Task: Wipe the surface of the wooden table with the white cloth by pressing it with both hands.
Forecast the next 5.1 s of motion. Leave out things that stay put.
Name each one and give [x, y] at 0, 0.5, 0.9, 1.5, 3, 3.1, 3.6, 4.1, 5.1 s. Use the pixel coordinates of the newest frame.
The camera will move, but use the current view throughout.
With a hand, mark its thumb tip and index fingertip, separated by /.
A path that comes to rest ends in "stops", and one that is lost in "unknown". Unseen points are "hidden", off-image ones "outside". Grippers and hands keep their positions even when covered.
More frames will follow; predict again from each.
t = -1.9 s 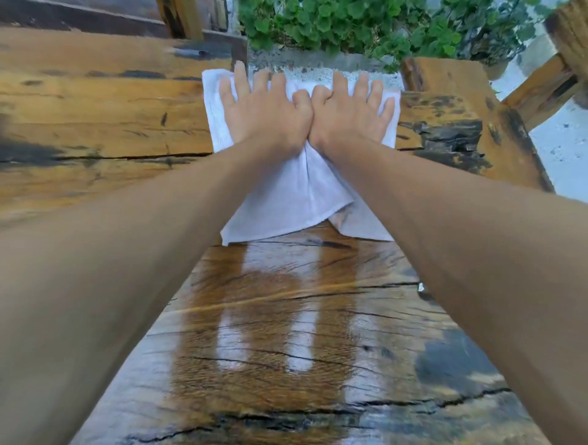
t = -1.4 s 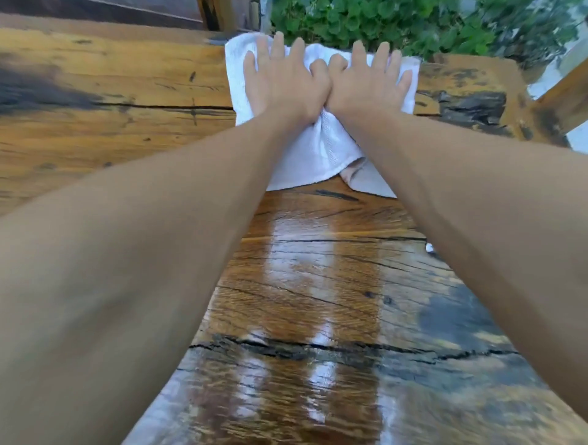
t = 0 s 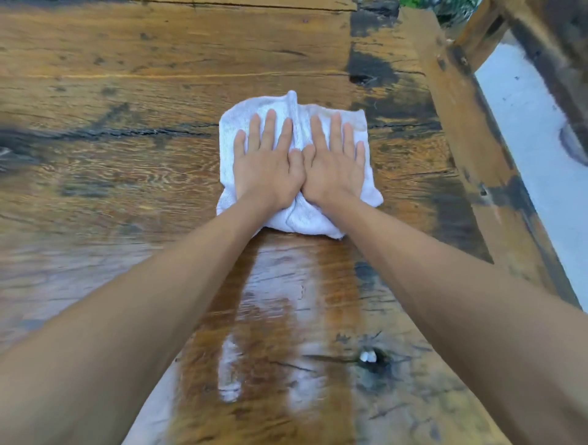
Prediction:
white cloth: [298, 165] [322, 327] [359, 430] [357, 386] [375, 123] [377, 108] [377, 60] [374, 39] [377, 67]
left hand: [292, 148]/[283, 119] [322, 318]/[305, 261] outside/[332, 376] [338, 348]/[335, 300] [372, 64]/[361, 43] [374, 50]/[365, 27] outside outside [381, 36]/[374, 14]
right hand: [313, 146]/[319, 117] [345, 300]/[350, 255] outside/[417, 399] [383, 345]/[420, 306] [387, 71]/[412, 55] [391, 53]/[415, 39] [402, 1]/[417, 3] outside [390, 29]/[395, 12]

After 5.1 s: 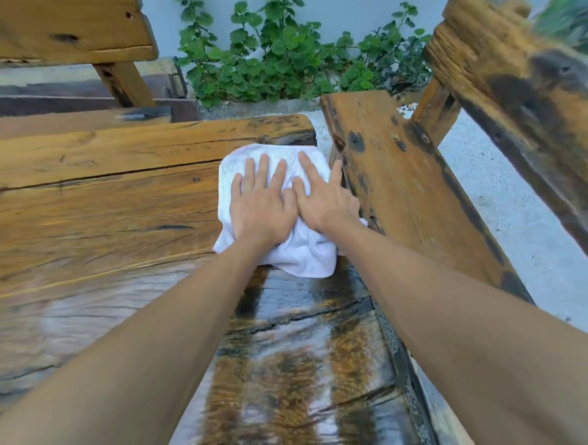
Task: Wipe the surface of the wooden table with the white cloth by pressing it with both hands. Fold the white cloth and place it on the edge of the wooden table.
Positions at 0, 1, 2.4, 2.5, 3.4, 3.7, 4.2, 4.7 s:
white cloth: [292, 213] [318, 421] outside outside hidden hidden hidden hidden
left hand: [286, 185]/[279, 158] [326, 421]/[307, 356] outside outside unknown
right hand: [297, 174]/[304, 151] [336, 396]/[347, 344] outside outside unknown

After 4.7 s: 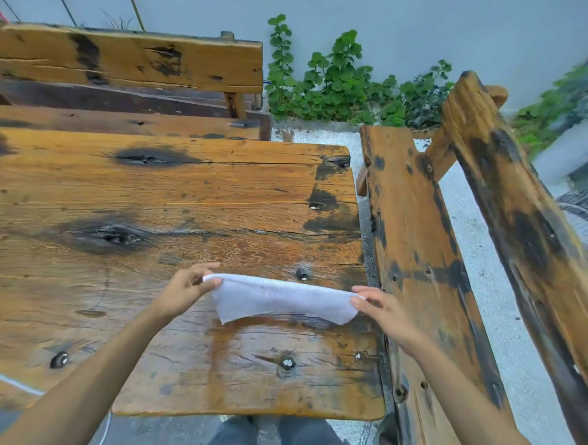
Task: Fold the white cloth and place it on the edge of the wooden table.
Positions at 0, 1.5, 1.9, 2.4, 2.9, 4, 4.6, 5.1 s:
white cloth: [283, 298] [264, 310] [241, 302] [232, 320] [202, 305] outside outside outside
left hand: [221, 283]/[219, 291] [247, 296]/[257, 297] [216, 300]/[226, 299] [201, 312]/[210, 313] [156, 298]/[170, 297] outside outside outside
right hand: [350, 301]/[348, 305] [290, 307]/[287, 298] [251, 327]/[252, 275] [255, 333]/[257, 324] [228, 288]/[228, 283] outside outside outside

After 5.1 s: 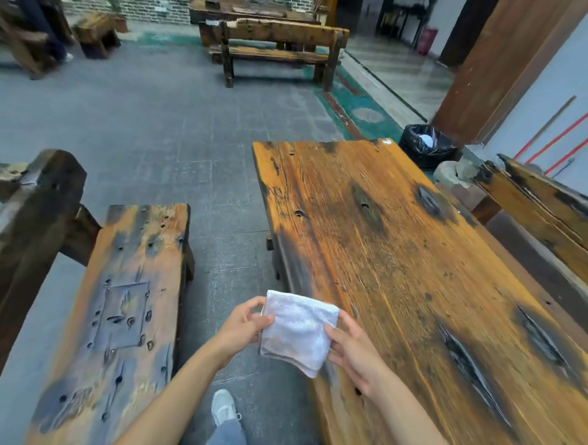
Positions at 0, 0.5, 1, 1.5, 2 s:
white cloth: [297, 331] [257, 213] [261, 157] [266, 140] [287, 131]
left hand: [274, 315]/[277, 309] [237, 203]/[243, 199] [251, 146]/[255, 146] [265, 130]/[267, 131] [274, 129]/[280, 128]
right hand: [324, 326]/[320, 309] [276, 212]/[276, 203] [274, 158]/[276, 154] [277, 141]/[283, 141] [287, 142]/[286, 135]

